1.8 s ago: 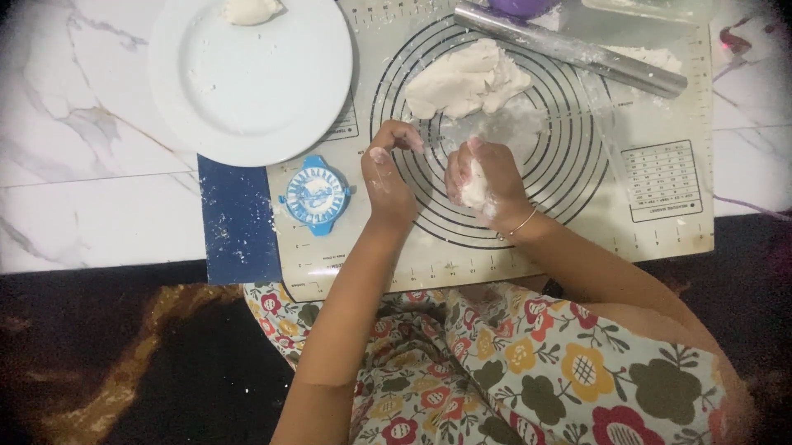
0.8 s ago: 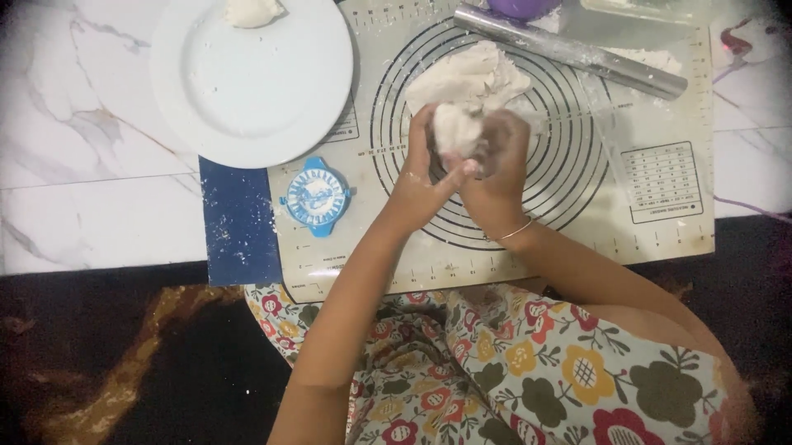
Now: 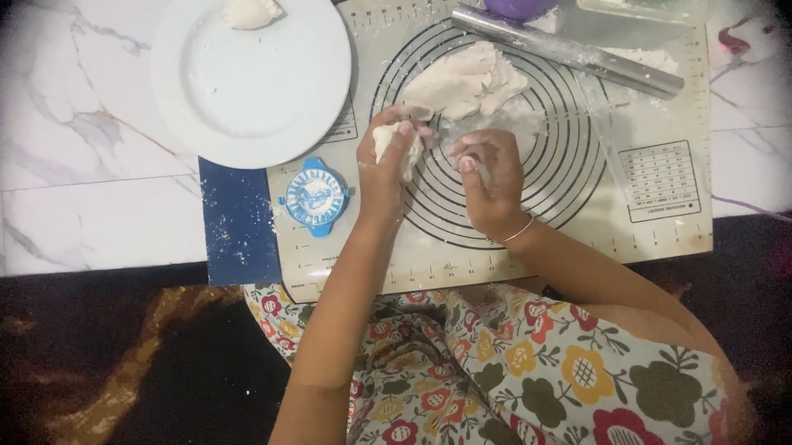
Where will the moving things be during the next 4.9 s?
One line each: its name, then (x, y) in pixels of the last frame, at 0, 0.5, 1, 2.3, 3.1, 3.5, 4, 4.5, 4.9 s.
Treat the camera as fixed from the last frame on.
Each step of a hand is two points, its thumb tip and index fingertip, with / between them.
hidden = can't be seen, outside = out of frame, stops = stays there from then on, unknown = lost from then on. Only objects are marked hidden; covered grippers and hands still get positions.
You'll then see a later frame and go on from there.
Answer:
small piece of white dough: (398, 147) (412, 165) (412, 169) (446, 183) (456, 187) (460, 190) (465, 194) (456, 146) (474, 148)
left hand: (407, 122)/(411, 109) (388, 122)/(428, 162) (393, 126)/(424, 169) (463, 191)/(459, 170) (397, 171)/(443, 155) (394, 164)/(440, 157) (391, 161)/(438, 157) (379, 153)/(433, 142) (369, 155)/(425, 134)
right hand: (466, 159)/(465, 136) (463, 156)/(452, 145) (464, 155)/(451, 148) (454, 167)/(429, 128) (439, 152)/(442, 182) (443, 151)/(457, 181) (449, 150)/(459, 189) (476, 139)/(445, 111) (474, 131)/(462, 119)

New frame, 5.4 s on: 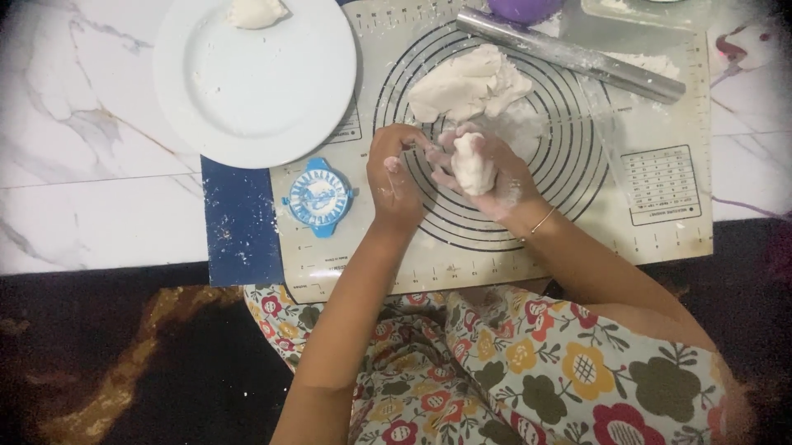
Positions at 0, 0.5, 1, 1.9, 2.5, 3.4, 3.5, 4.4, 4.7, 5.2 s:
small piece of white dough: (473, 164) (472, 170) (467, 183) (476, 200) (475, 153) (406, 170) (408, 172) (430, 193) (463, 170) (466, 172)
left hand: (377, 158)/(430, 139) (374, 162)/(427, 148) (371, 163)/(426, 152) (383, 165)/(435, 156) (493, 187)/(474, 132) (375, 131)/(418, 161) (389, 132)/(419, 165) (420, 149)/(427, 190) (500, 162)/(481, 160) (417, 161)/(453, 118)
right hand: (476, 138)/(463, 129) (465, 147)/(459, 139) (458, 157)/(457, 162) (477, 148)/(476, 193) (507, 131)/(492, 124) (481, 141)/(471, 130) (483, 141)/(470, 134) (481, 146)/(456, 145) (504, 165)/(472, 144) (472, 146)/(449, 148)

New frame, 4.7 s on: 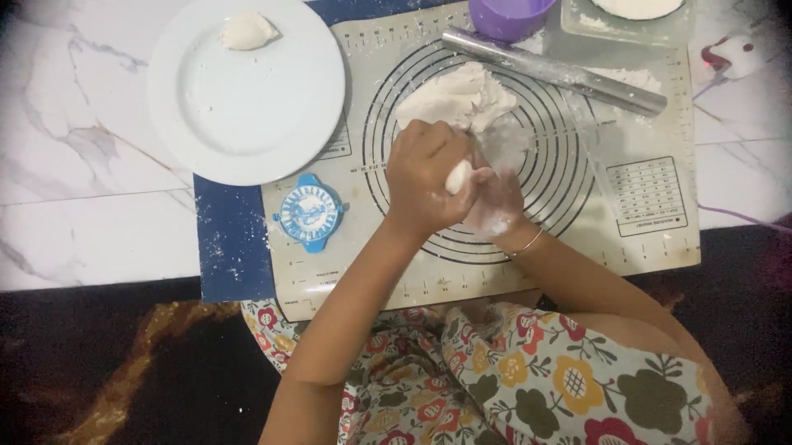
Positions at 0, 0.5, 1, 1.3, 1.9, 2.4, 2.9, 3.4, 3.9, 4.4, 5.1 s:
small piece of white dough: (458, 177) (462, 179) (466, 195) (468, 194) (475, 163) (477, 183) (475, 187) (481, 141) (422, 141) (402, 152) (418, 165)
left hand: (491, 168)/(473, 167) (410, 168)/(446, 127) (366, 132)/(424, 118) (365, 129)/(425, 118) (353, 124)/(411, 114) (351, 121)/(407, 117) (372, 114)/(413, 119) (466, 141)/(467, 108) (393, 114)/(430, 101) (371, 110)/(410, 133) (404, 124)/(431, 163)
right hand: (499, 172)/(468, 152) (467, 154)/(445, 156) (465, 169)/(463, 189) (467, 169)/(467, 188) (501, 123)/(467, 141) (478, 146)/(471, 171) (470, 150)/(475, 174) (504, 139)/(501, 122) (446, 172)/(449, 138) (463, 160)/(467, 138) (459, 163)/(463, 141)

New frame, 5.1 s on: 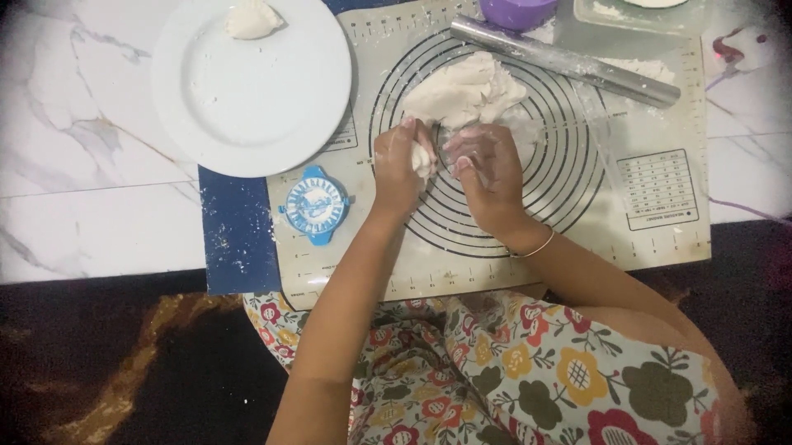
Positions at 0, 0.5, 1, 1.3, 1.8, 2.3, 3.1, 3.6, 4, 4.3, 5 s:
small piece of white dough: (420, 159) (418, 161) (435, 182) (453, 172) (468, 165) (477, 168) (481, 183) (479, 188) (483, 134) (471, 115) (413, 145)
left hand: (405, 117)/(433, 157) (391, 113)/(429, 159) (446, 186)/(458, 174) (404, 179)/(446, 130) (375, 143)/(434, 117) (377, 140)/(440, 119) (379, 135)/(442, 123) (401, 136)/(451, 128) (464, 138)/(469, 116) (467, 131)/(450, 93) (384, 100)/(422, 115)
right hand: (461, 157)/(465, 134) (458, 157)/(460, 136) (461, 185)/(435, 112) (437, 182)/(439, 126) (465, 146)/(466, 149) (461, 156)/(471, 159) (483, 142)/(479, 182) (477, 138)/(477, 185) (494, 153)/(496, 118) (473, 132)/(484, 103) (480, 154)/(457, 141)

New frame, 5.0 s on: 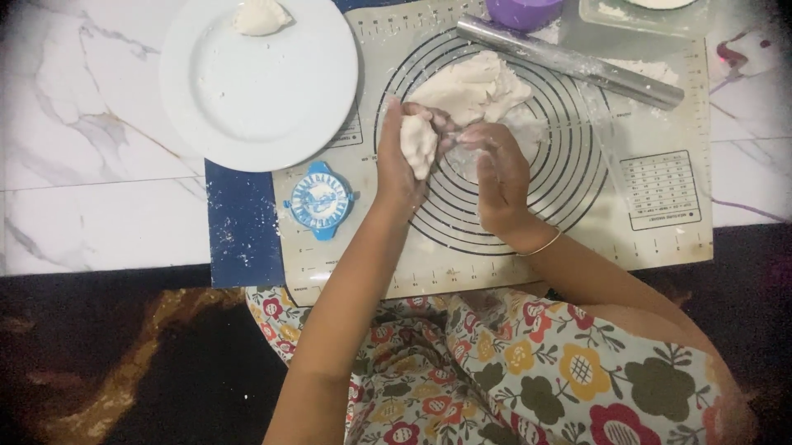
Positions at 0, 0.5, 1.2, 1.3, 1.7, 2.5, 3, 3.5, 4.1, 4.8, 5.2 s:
small piece of white dough: (417, 143) (417, 155) (423, 160) (421, 160) (423, 159) (468, 171) (481, 181) (485, 181) (470, 143) (489, 174) (491, 185)
left hand: (389, 98)/(426, 113) (388, 101)/(432, 133) (399, 106)/(433, 147) (396, 104)/(428, 145) (395, 104)/(427, 145) (490, 187)/(478, 142) (424, 164)/(459, 137) (404, 143)/(449, 128) (387, 127)/(429, 118) (382, 109)/(421, 117) (401, 105)/(427, 118)
right hand: (484, 152)/(461, 139) (483, 154)/(456, 157) (484, 150)/(454, 160) (485, 150)/(455, 161) (481, 150)/(453, 159) (481, 131)/(469, 148) (489, 130)/(487, 170) (488, 127)/(488, 172) (480, 114)/(467, 113) (527, 118)/(484, 161) (521, 118)/(488, 181)

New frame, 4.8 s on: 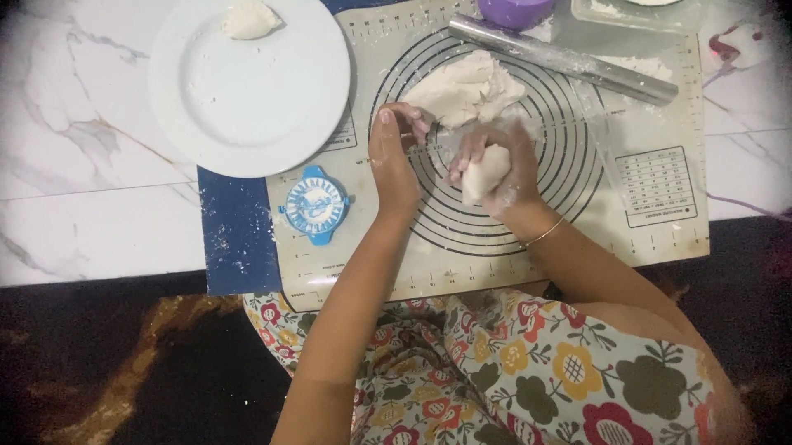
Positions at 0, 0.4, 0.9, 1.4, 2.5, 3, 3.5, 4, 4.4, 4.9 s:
small piece of white dough: (485, 173) (487, 184) (490, 181) (489, 142) (406, 155) (418, 162) (394, 156) (400, 159) (438, 168) (453, 178)
left hand: (377, 111)/(416, 117) (396, 106)/(422, 119) (406, 108)/(427, 121) (488, 154)/(482, 122) (380, 109)/(409, 132) (396, 114)/(411, 140) (346, 117)/(389, 142) (365, 109)/(389, 140) (416, 132)/(429, 165) (383, 138)/(423, 125)
right hand: (522, 116)/(480, 161) (515, 116)/(485, 180) (516, 113)/(492, 174) (553, 101)/(506, 126) (542, 123)/(477, 124) (481, 122)/(451, 134) (480, 124)/(439, 129) (482, 122)/(440, 130) (478, 129)/(432, 130) (466, 143)/(438, 158)

